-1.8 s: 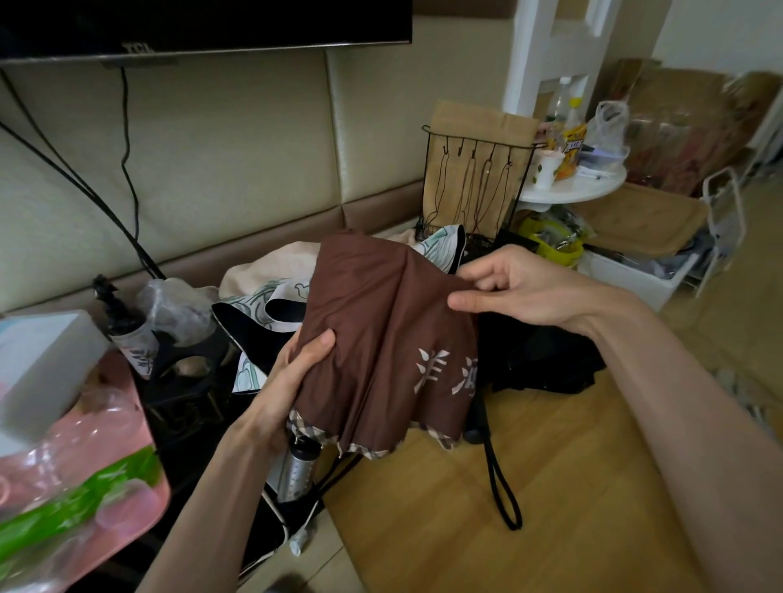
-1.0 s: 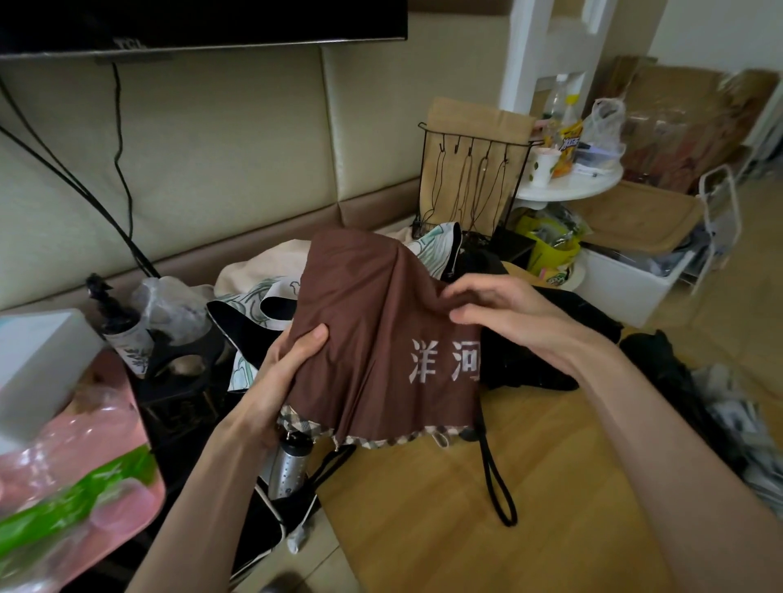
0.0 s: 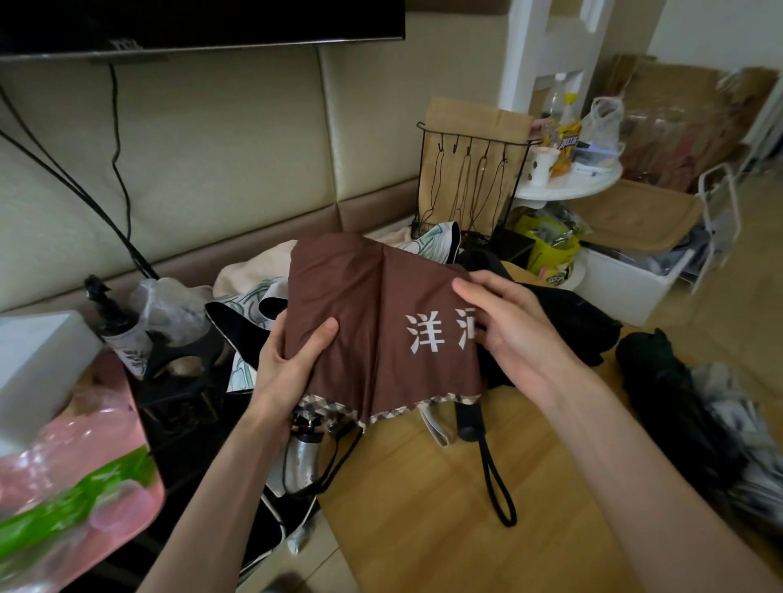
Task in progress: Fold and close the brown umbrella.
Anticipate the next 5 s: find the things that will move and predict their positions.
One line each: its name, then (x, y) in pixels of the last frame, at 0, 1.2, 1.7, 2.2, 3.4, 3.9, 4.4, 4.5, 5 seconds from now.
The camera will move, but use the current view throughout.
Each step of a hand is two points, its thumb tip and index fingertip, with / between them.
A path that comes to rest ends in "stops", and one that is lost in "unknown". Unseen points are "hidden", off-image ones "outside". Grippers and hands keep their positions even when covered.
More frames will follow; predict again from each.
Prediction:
brown folding umbrella: (352, 340) (388, 350) (397, 351) (400, 344) (367, 345) stops
left hand: (336, 322)/(319, 302) (391, 366)/(367, 304) (390, 354)/(338, 292) (434, 379)/(375, 302) (384, 379)/(361, 324) (363, 365)/(331, 297) (362, 363)/(334, 300) (371, 365)/(336, 299) (386, 356)/(348, 303)
right hand: (455, 286)/(447, 286) (369, 274)/(427, 245) (392, 274)/(445, 240) (381, 270)/(409, 243) (429, 307)/(430, 261) (442, 298)/(437, 287) (462, 278)/(459, 280) (458, 274)/(452, 280) (387, 266)/(382, 288)

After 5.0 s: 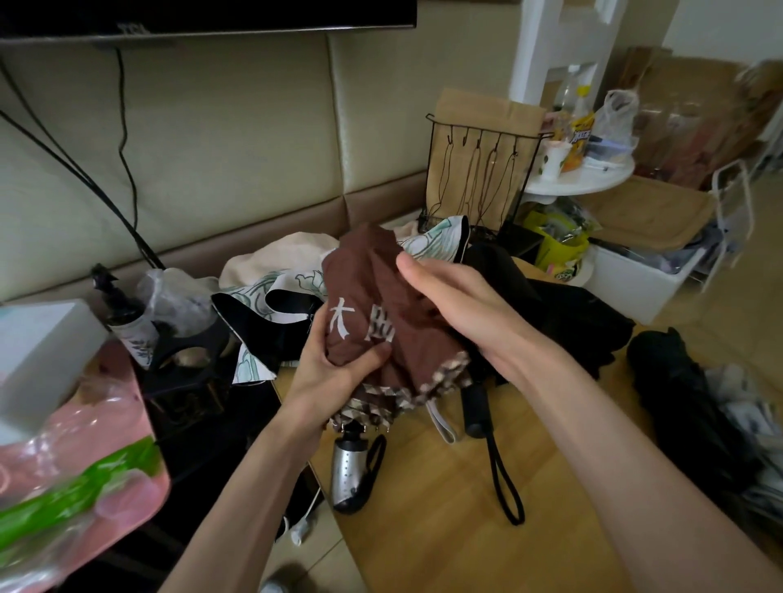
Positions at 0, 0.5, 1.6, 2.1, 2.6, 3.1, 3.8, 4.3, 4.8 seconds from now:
brown folding umbrella: (373, 336) (348, 329) (383, 350) (415, 353) (420, 351) (419, 347) (413, 347) (408, 345) (381, 327)
left hand: (395, 350)/(357, 296) (370, 335)/(314, 290) (416, 374)/(379, 333) (419, 356)/(401, 323) (390, 343)/(398, 314) (454, 384)/(402, 320) (448, 367)/(370, 296) (441, 364)/(359, 293) (405, 326)/(356, 298)
right hand: (398, 259)/(392, 281) (424, 313)/(432, 316) (378, 319)/(425, 255) (376, 310)/(411, 283) (403, 305)/(405, 304) (396, 304)/(406, 296) (405, 254)/(423, 233) (399, 250)/(403, 248) (455, 318)/(471, 303)

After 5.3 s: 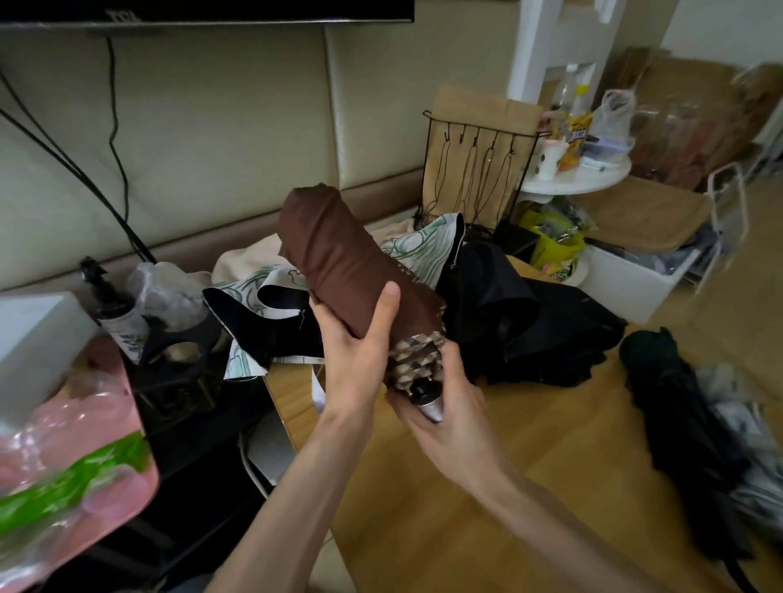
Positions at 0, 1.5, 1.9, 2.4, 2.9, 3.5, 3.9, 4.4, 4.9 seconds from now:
brown folding umbrella: (365, 291) (332, 318) (341, 315) (350, 321) (351, 321) (387, 349) (400, 367) (397, 370) (411, 380)
left hand: (399, 286)/(339, 272) (356, 285)/(293, 272) (362, 284)/(314, 269) (372, 284)/(324, 274) (378, 295)/(333, 280) (429, 349)/(393, 303) (435, 362)/(405, 307) (436, 353)/(352, 281) (445, 369)/(434, 347)
right hand: (388, 394)/(416, 334) (404, 392)/(404, 339) (397, 390)/(400, 343) (400, 389)/(404, 345) (378, 410)/(405, 333) (428, 340)/(438, 298) (393, 334)/(407, 329) (425, 280)/(410, 264) (346, 304)/(331, 291)

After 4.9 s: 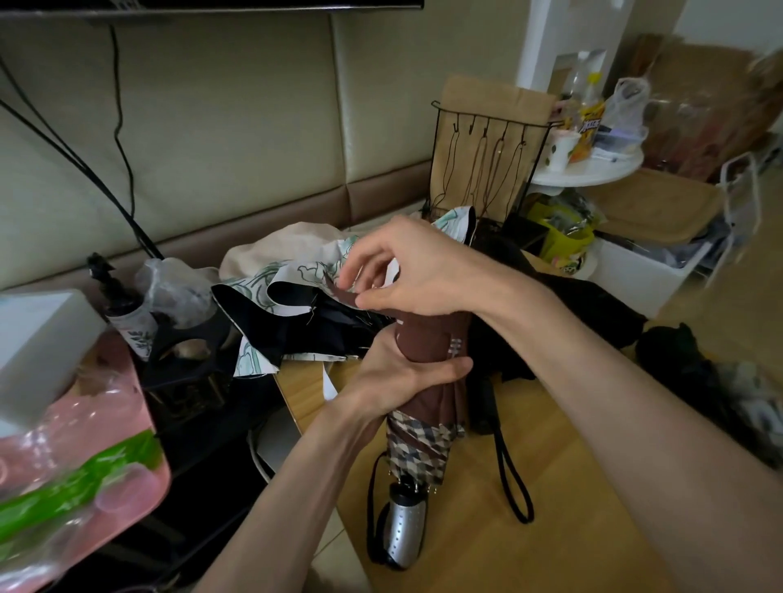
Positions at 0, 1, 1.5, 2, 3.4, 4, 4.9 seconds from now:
brown folding umbrella: (427, 379) (413, 375) (406, 373) (402, 345) (425, 348) (407, 343) (422, 345)
left hand: (462, 367)/(449, 344) (380, 382)/(444, 344) (435, 304)/(446, 338) (410, 280)/(406, 304) (447, 347)/(448, 330) (452, 336)/(437, 317) (435, 336)/(429, 291)
right hand: (361, 301)/(346, 288) (421, 328)/(404, 337) (450, 306)/(443, 317) (388, 384)/(413, 300) (465, 312)/(438, 313) (456, 322)/(453, 341) (459, 317)/(466, 339)

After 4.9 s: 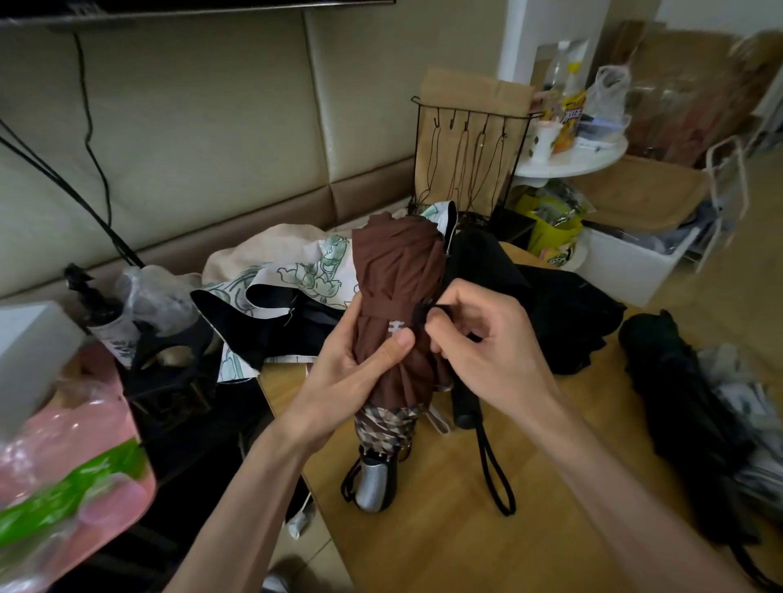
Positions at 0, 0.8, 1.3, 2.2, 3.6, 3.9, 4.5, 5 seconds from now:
brown folding umbrella: (394, 342) (391, 341) (397, 340) (350, 316) (353, 306) (386, 305) (421, 329) (434, 322)
left hand: (407, 333)/(402, 288) (402, 333)/(397, 282) (405, 314)/(401, 287) (343, 285)/(339, 264) (387, 304)/(383, 306) (357, 282)/(310, 266) (343, 311)/(337, 313) (353, 307)/(349, 307)
right hand: (428, 312)/(437, 334) (415, 313)/(422, 316) (442, 285)/(415, 304) (410, 333)/(421, 302) (351, 400)/(373, 332) (410, 367)/(434, 313) (459, 374)/(461, 311) (476, 368)/(477, 302)

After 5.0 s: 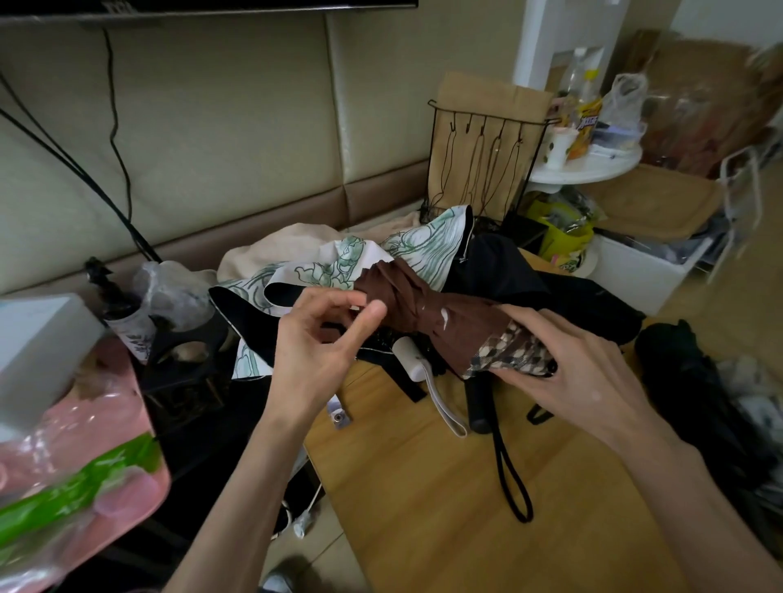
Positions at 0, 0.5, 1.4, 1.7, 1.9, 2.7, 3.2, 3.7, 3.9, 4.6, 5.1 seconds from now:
brown folding umbrella: (455, 325) (460, 328) (474, 342) (475, 338) (473, 334) (474, 343) (468, 351) (466, 348) (462, 344) (474, 338) (476, 342)
left hand: (377, 308)/(371, 308) (367, 294)/(360, 294) (386, 319)/(382, 325) (382, 324)/(382, 326) (381, 319)/(377, 312) (393, 314)/(381, 305) (386, 315)/(385, 326) (380, 317)/(387, 325) (368, 310)/(376, 316) (388, 296)/(383, 296) (398, 313)/(380, 316)
right hand: (496, 373)/(497, 307) (511, 368)/(511, 304) (522, 372)/(520, 309) (530, 365)/(525, 302) (524, 365)/(522, 302) (548, 370)/(538, 303) (555, 372)/(525, 308) (549, 366)/(547, 294) (518, 386)/(528, 297) (479, 381)/(490, 311) (515, 371)/(514, 304)

